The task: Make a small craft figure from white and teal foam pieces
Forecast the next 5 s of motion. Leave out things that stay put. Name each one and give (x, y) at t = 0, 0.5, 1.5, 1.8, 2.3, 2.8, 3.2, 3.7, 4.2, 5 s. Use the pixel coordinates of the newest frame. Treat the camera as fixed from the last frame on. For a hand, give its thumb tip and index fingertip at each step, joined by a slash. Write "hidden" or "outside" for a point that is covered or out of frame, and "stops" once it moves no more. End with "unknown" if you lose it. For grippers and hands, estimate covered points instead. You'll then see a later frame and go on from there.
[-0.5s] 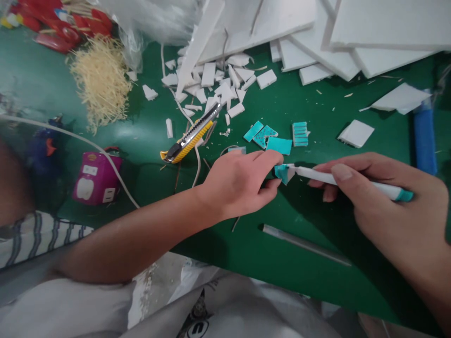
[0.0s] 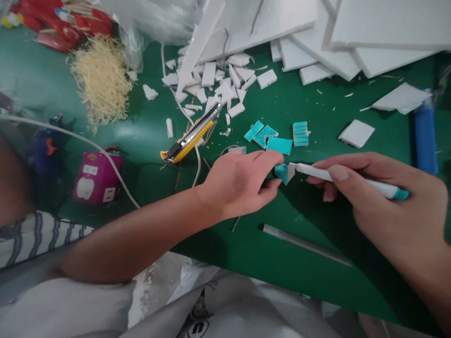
white marker with teal end: (350, 180) (356, 185) (361, 192) (363, 193) (358, 181) (363, 188) (363, 180) (357, 178) (368, 188) (367, 182)
right hand: (325, 166)/(316, 170) (332, 167)/(322, 180) (334, 169)/(322, 185) (333, 172)/(321, 186) (334, 164)/(319, 173) (340, 169)/(325, 184) (343, 162)/(327, 173) (339, 164)/(323, 172) (340, 166)/(326, 181) (346, 164)/(330, 177)

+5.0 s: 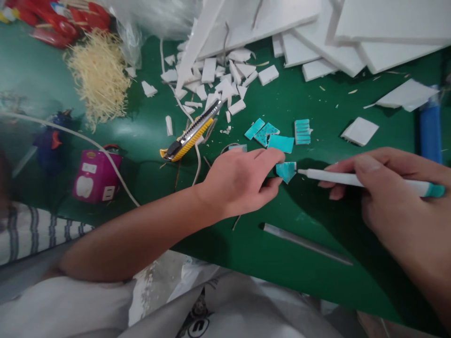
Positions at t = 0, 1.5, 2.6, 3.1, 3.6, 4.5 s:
right hand: (350, 162)/(333, 176) (350, 158)/(331, 171) (353, 159)/(337, 173) (353, 161)/(337, 171) (343, 163)/(329, 171) (339, 165)/(325, 180)

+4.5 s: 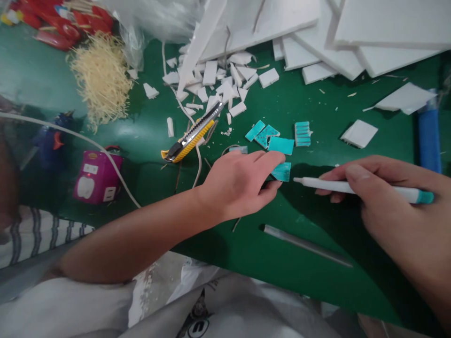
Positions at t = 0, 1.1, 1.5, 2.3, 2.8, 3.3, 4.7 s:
white marker with teal end: (363, 189) (360, 183) (359, 183) (360, 185) (359, 188) (352, 178) (359, 181)
left hand: (272, 179)/(277, 167) (272, 179)/(277, 166) (271, 178)/(276, 167) (271, 178)/(277, 167) (273, 178)/(277, 167) (272, 179)/(276, 168) (280, 183)/(277, 166)
right hand: (339, 167)/(325, 182) (338, 166)/(322, 174) (338, 168)/(323, 175) (337, 166)/(323, 177) (335, 166)/(322, 181) (331, 164)/(319, 168) (342, 164)/(327, 172)

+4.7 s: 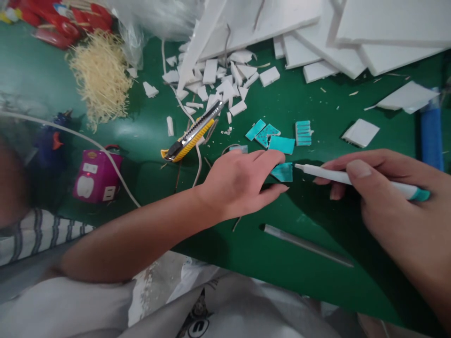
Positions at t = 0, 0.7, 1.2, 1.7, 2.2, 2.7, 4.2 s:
left hand: (281, 182)/(277, 165) (274, 179)/(277, 167) stops
right hand: (344, 164)/(329, 171) (338, 162)/(324, 170) (335, 166)/(321, 178) (338, 161)/(325, 169) (338, 163)/(326, 169) (344, 160)/(330, 171) (335, 163)/(322, 174)

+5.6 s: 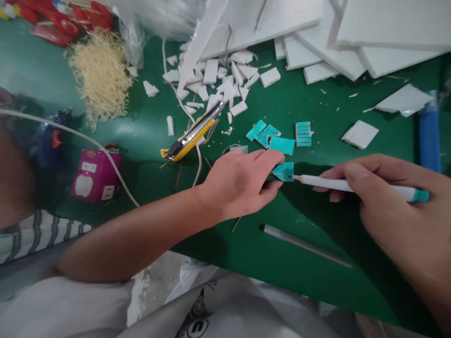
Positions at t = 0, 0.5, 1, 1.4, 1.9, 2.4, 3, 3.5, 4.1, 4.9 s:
white marker with teal end: (360, 187) (354, 180) (357, 188) (357, 187) (356, 182) (354, 179) (355, 180) (370, 181) stops
left hand: (272, 178)/(276, 167) (273, 179)/(276, 168) (272, 178)/(276, 167) (273, 178)/(276, 167) (273, 178)/(276, 167) (273, 178)/(276, 167) (272, 178)/(277, 168) (264, 178)/(281, 158) (271, 176)/(277, 155) (273, 181)/(279, 160)
right hand: (339, 168)/(324, 180) (335, 165)/(322, 171) (331, 165)/(320, 178) (332, 164)/(321, 180) (337, 163)/(323, 174) (337, 161)/(322, 171) (333, 163)/(320, 173) (349, 161)/(335, 174) (348, 161)/(333, 172) (345, 163)/(333, 172)

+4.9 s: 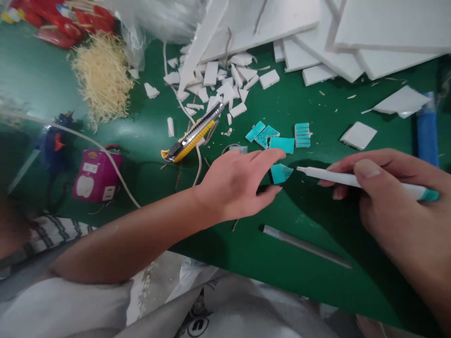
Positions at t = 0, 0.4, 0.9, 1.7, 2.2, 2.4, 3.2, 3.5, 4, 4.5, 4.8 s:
white marker with teal end: (367, 182) (357, 185) (350, 189) (347, 178) (352, 184) (350, 181) (364, 184) (354, 182) (355, 181) (361, 185) (361, 189)
left hand: (272, 182)/(278, 161) (269, 181)/(267, 169) stops
right hand: (343, 164)/(331, 173) (333, 168)/(325, 176) (327, 172)/(317, 184) (327, 165)/(317, 171) (331, 167)/(318, 179) (332, 166)/(318, 175) (344, 164)/(329, 179) (334, 167)/(320, 176) (336, 164)/(323, 176) (340, 166)/(327, 183) (341, 170)/(327, 186)

